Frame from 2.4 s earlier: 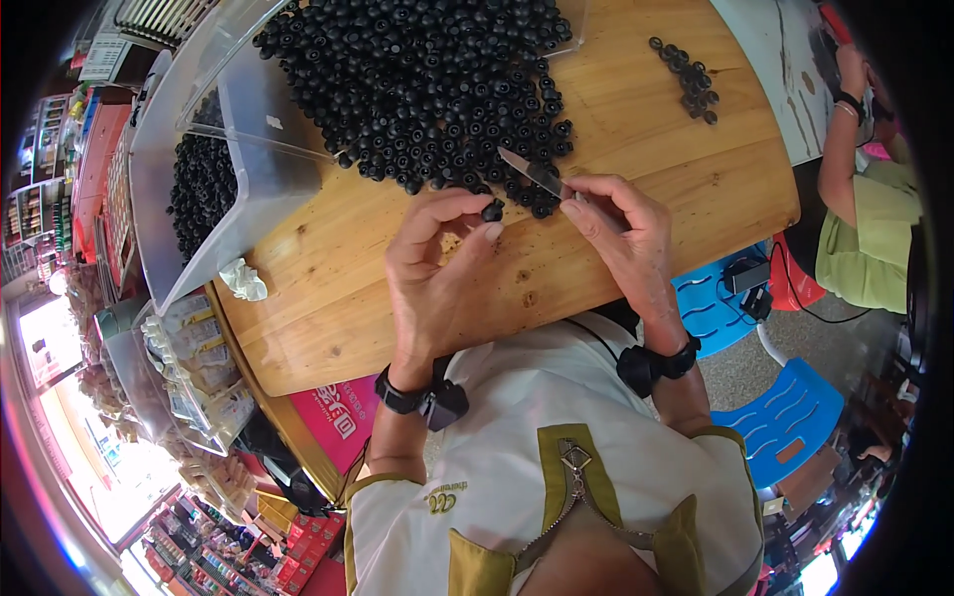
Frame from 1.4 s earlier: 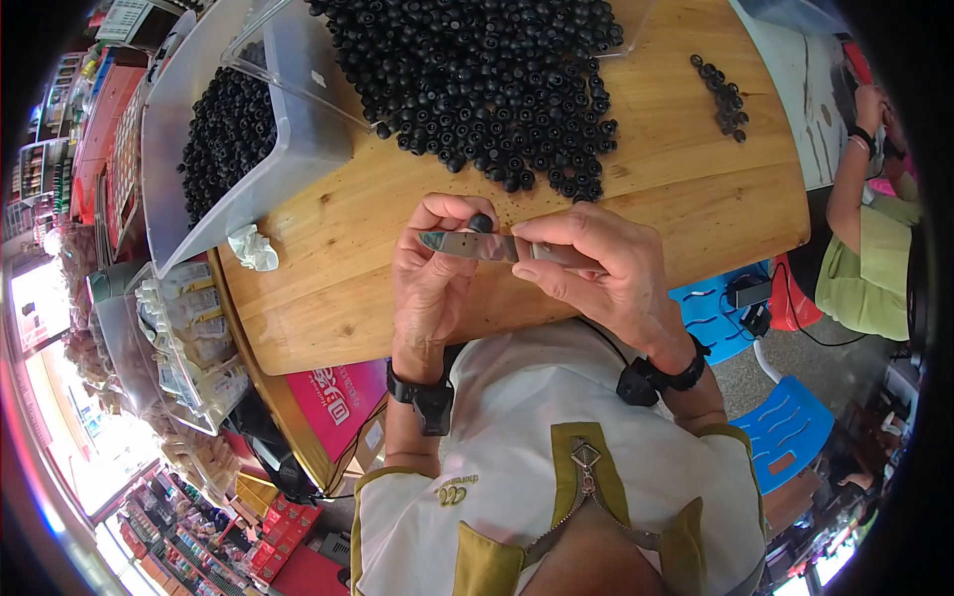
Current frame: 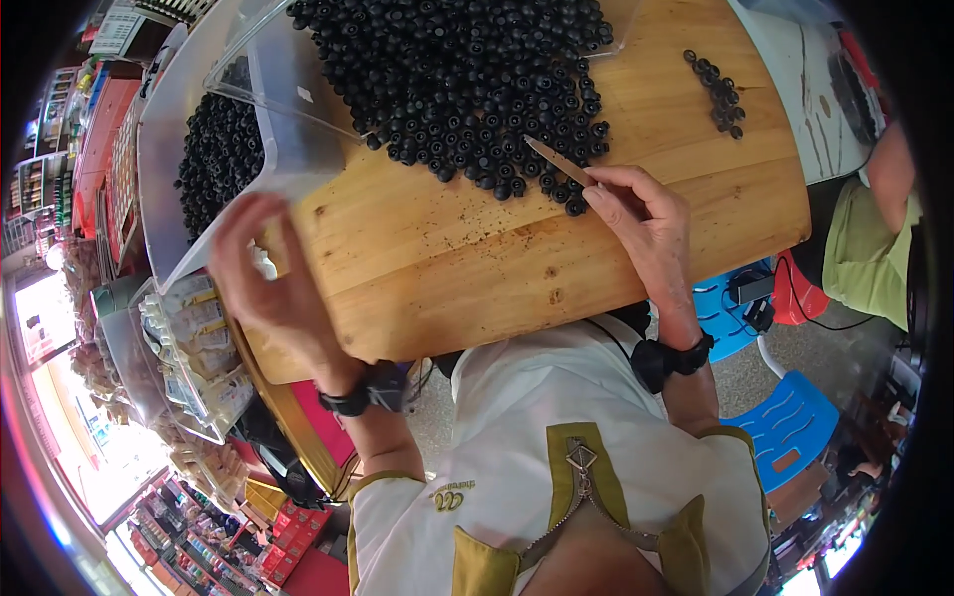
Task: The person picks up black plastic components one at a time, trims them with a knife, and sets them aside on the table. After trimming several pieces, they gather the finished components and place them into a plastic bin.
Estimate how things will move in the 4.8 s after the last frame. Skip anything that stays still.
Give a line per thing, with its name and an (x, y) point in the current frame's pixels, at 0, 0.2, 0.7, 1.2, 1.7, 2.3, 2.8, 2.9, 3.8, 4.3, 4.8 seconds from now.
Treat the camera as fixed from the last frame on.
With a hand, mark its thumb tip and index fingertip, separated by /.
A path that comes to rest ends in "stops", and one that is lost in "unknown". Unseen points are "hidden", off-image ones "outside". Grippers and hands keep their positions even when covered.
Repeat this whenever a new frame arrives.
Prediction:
small metal knife: (566, 165) (562, 167) (560, 173) (538, 199) (480, 254) (568, 149) (575, 160) (575, 162) (516, 224) (497, 202) (482, 256)
black plastic component: (502, 192) (502, 192) (496, 194) (472, 223) (470, 230) (434, 261) hidden hidden hidden hidden hidden
black plastic component: (517, 186) (517, 186) (517, 186) (517, 186) (517, 186) (517, 186) (517, 186) (517, 186) (488, 206) (466, 252) (472, 233)
left hand: (275, 209)/(262, 198) (484, 206)/(481, 187) (495, 211)/(486, 186) (463, 235)/(464, 194) (440, 264)/(450, 218) (425, 270)/(409, 254) (209, 215)/(197, 208) (281, 208)/(271, 195) (484, 231)/(473, 198) (460, 266)/(456, 230) (463, 264)/(452, 223)
right hand: (594, 196)/(593, 176) (589, 197)/(588, 176) (583, 201)/(586, 179) (571, 228)/(569, 202) (509, 278)/(505, 236) (601, 192)/(597, 174) (599, 197)/(598, 178) (600, 197)/(599, 177) (542, 247)/(542, 217) (537, 241)/(535, 207) (515, 278)/(511, 240)

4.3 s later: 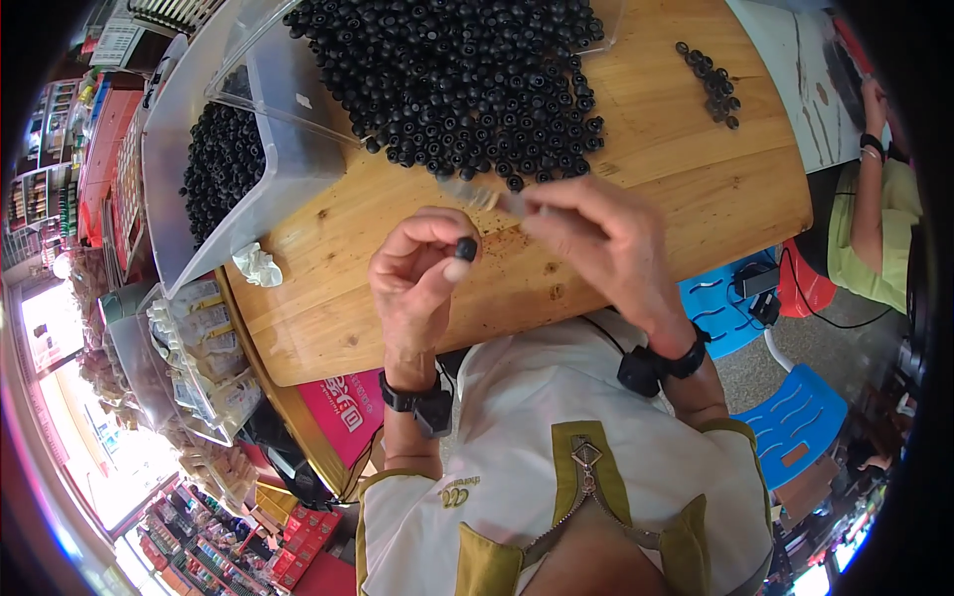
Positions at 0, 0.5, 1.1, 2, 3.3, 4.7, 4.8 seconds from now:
small metal knife: (495, 200) (480, 252) (594, 155) (584, 164) (499, 224) (594, 160) (590, 160)
black plastic component: (465, 249) (470, 230) (356, 223) hidden hidden hidden hidden
black plastic component: (516, 182) (516, 182) (516, 182) (516, 182) (481, 249) hidden hidden
left hand: (460, 263)/(455, 228) (462, 261)/(450, 221) (353, 237)/(329, 218) (514, 203)/(498, 188) (482, 276)/(468, 239) (505, 162)/(499, 133) (506, 160)/(500, 134)
right hand: (536, 237)/(532, 203) (514, 273)/(509, 236) (621, 190)/(621, 169) (610, 194)/(615, 173) (550, 237)/(544, 205) (617, 192)/(624, 172) (616, 192)/(623, 172)

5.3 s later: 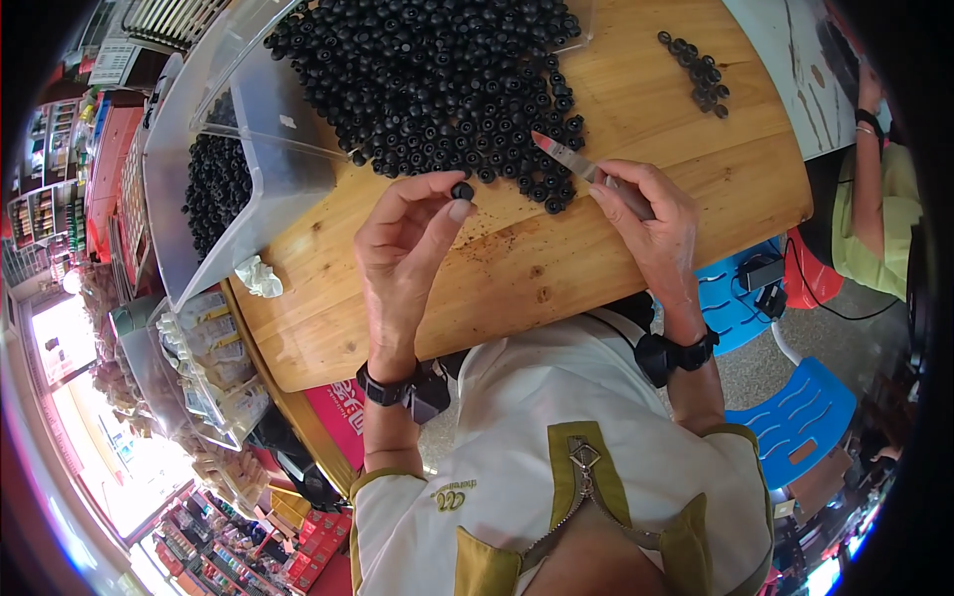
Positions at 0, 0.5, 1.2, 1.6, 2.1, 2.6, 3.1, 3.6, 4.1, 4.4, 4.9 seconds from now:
small metal knife: (572, 159) (560, 170) (480, 265) (435, 273) (444, 268) (557, 145) (549, 155) (548, 155) (548, 156) (493, 210) (450, 253)
black plastic component: (462, 191) (390, 210) (405, 255) (422, 252) (425, 255) (191, 248) hidden hidden hidden hidden hidden
black plastic component: hidden hidden hidden hidden hidden hidden hidden (447, 179) (438, 218) (439, 226) (444, 233)
left hand: (457, 207)/(452, 173) (380, 225)/(372, 199) (402, 275)/(388, 239) (414, 278)/(410, 241) (409, 289)/(414, 249) (209, 244)/(183, 243) (425, 205)/(417, 187) (446, 194)/(434, 176) (426, 231)/(427, 199) (435, 242)/(427, 212) (426, 265)/(426, 218)
right hand: (599, 189)/(606, 167) (590, 201)/(594, 178) (515, 283)/(515, 250) (473, 291)/(467, 256) (492, 257)/(487, 228) (584, 177)/(585, 159) (578, 184)/(581, 163) unknown

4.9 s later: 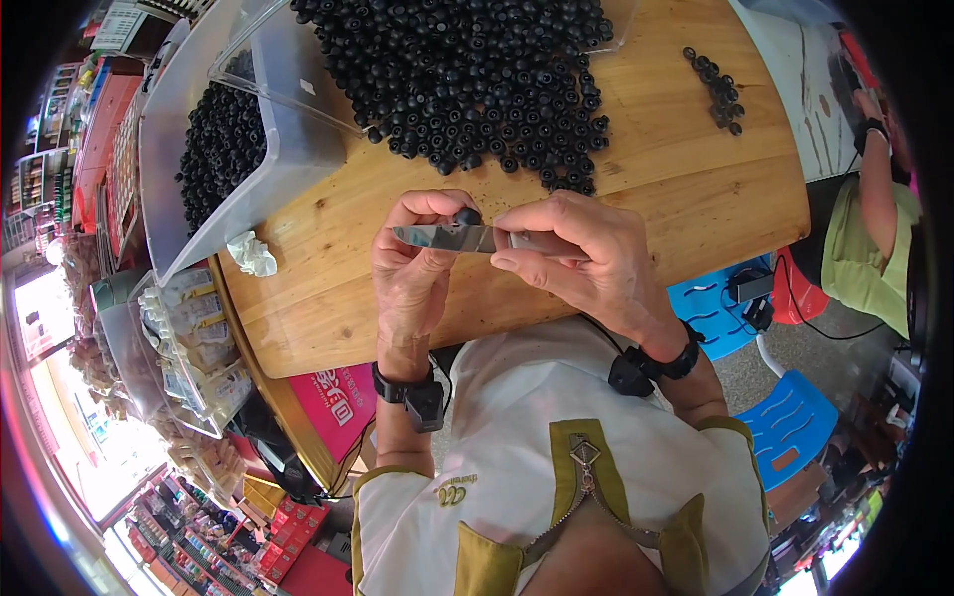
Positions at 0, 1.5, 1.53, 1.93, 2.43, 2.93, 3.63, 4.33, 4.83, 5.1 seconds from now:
small metal knife: (474, 238) (457, 245) (456, 245) (466, 232) (526, 166) (572, 152) (563, 159) (468, 242) (470, 246) (478, 242)
black plastic component: (468, 218) (462, 222) (461, 222) (458, 215) (312, 220) hidden hidden hidden hidden hidden
black plastic component: hidden hidden hidden hidden hidden hidden (458, 186) (456, 214) (460, 218) (465, 217)
left hand: (449, 249)/(447, 201) (466, 255)/(434, 216) (466, 255)/(433, 217) (453, 244)/(428, 221) (315, 230)/(290, 228) (320, 195)/(310, 178) (460, 202)/(447, 184) (434, 240)/(446, 207) (424, 237)/(455, 208) (431, 229)/(459, 205)
right hand: (507, 260)/(509, 227) (493, 267)/(489, 230) (493, 268)/(489, 232) (502, 255)/(505, 226) (564, 199)/(566, 176) (596, 188)/(599, 172) (588, 194)/(590, 175) (497, 261)/(494, 226) (504, 268)/(501, 228) (513, 259)/(516, 222)

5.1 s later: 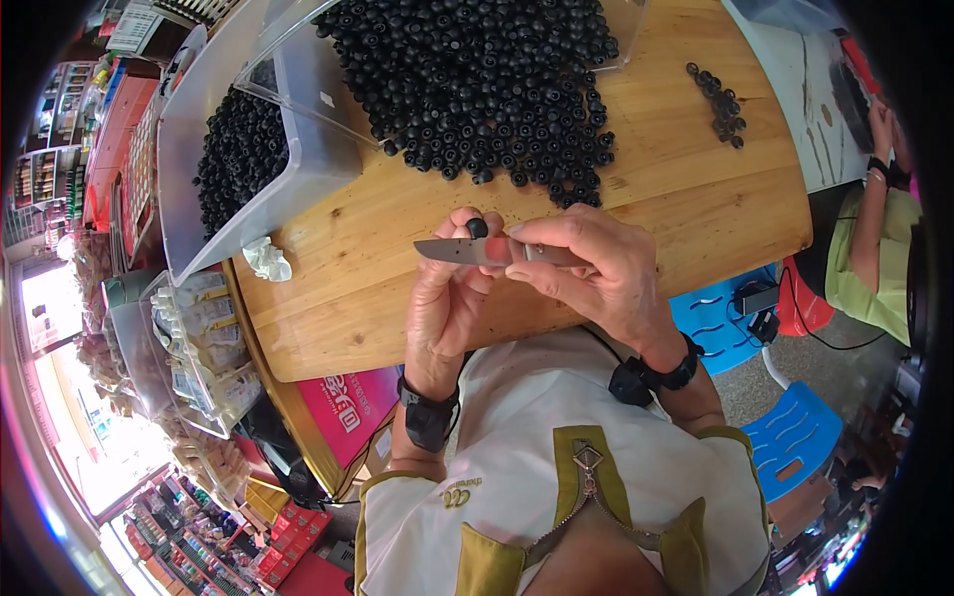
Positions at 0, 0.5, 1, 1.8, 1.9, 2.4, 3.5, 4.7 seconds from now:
small metal knife: (489, 252) (576, 163) (597, 164) (579, 171) (581, 172) (508, 238) (563, 170) (583, 174)
black plastic component: (477, 228) (447, 226) (250, 209) hidden hidden hidden hidden hidden
black plastic component: hidden hidden hidden (483, 184) (491, 191) hidden (466, 268) hidden
left hand: (445, 239)/(471, 216) (429, 238)/(439, 217) (267, 220)/(246, 214) (488, 193)/(480, 176) (495, 200)/(485, 182) (472, 250)/(472, 215) (461, 279)/(455, 252) (507, 200)/(510, 175)
right hand: (522, 268)/(525, 233) (603, 193)/(607, 173) (618, 197)/(622, 180) (604, 203)/(612, 181) (603, 204)/(610, 183) (543, 262)/(545, 230) (593, 202)/(594, 181) (603, 204)/(611, 183)

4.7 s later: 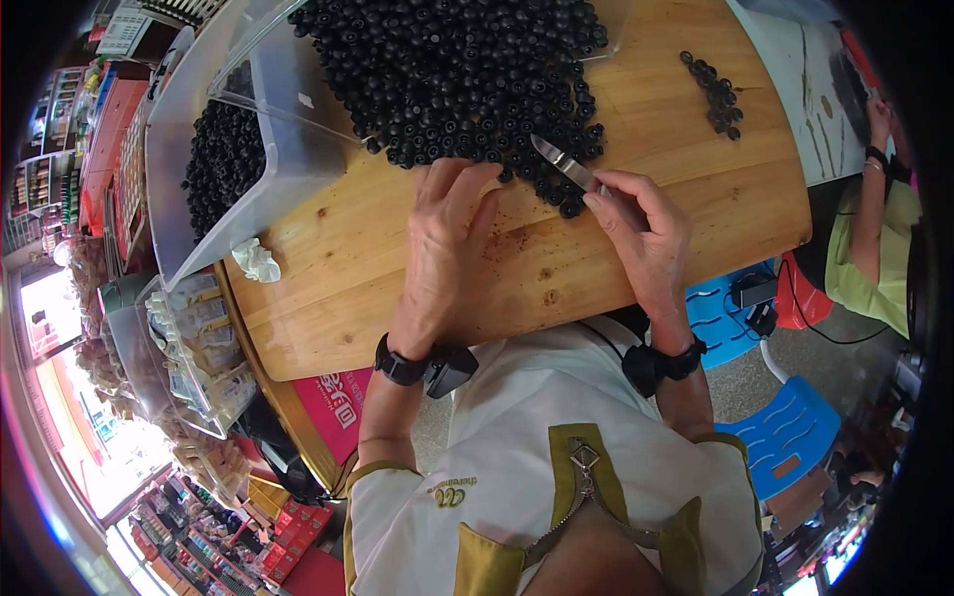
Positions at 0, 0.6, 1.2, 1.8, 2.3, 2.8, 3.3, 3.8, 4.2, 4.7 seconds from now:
small metal knife: (572, 168) (546, 185) (467, 269) (604, 149) (592, 156) (615, 141) (611, 128) (612, 220) (613, 221) (590, 177)
black plastic component: (505, 174) (491, 208) (457, 250) (341, 220) hidden hidden hidden hidden hidden hidden
bunch of black plastic components: (555, 179) (555, 179) (555, 179) (555, 179) (555, 179) (555, 179) (555, 179) (555, 179) (555, 179) (553, 158)
left hand: (494, 196)/(496, 171) (488, 224)/(475, 194) (447, 282)/(439, 233) (337, 234)/(315, 220) (236, 249)/(219, 235) (301, 295)/(293, 286) (349, 295)/(342, 287) (400, 306)/(398, 299) (403, 315)/(400, 309) (420, 251)/(413, 234)
right hand: (594, 199)/(602, 177) (582, 215)/(588, 187) (505, 292)/(499, 249) (626, 184)/(627, 169) (618, 189)/(622, 169) (634, 179)/(638, 162) (631, 169)/(637, 150) (631, 247)/(638, 222) (635, 236)/(633, 210) (609, 191)/(608, 165)

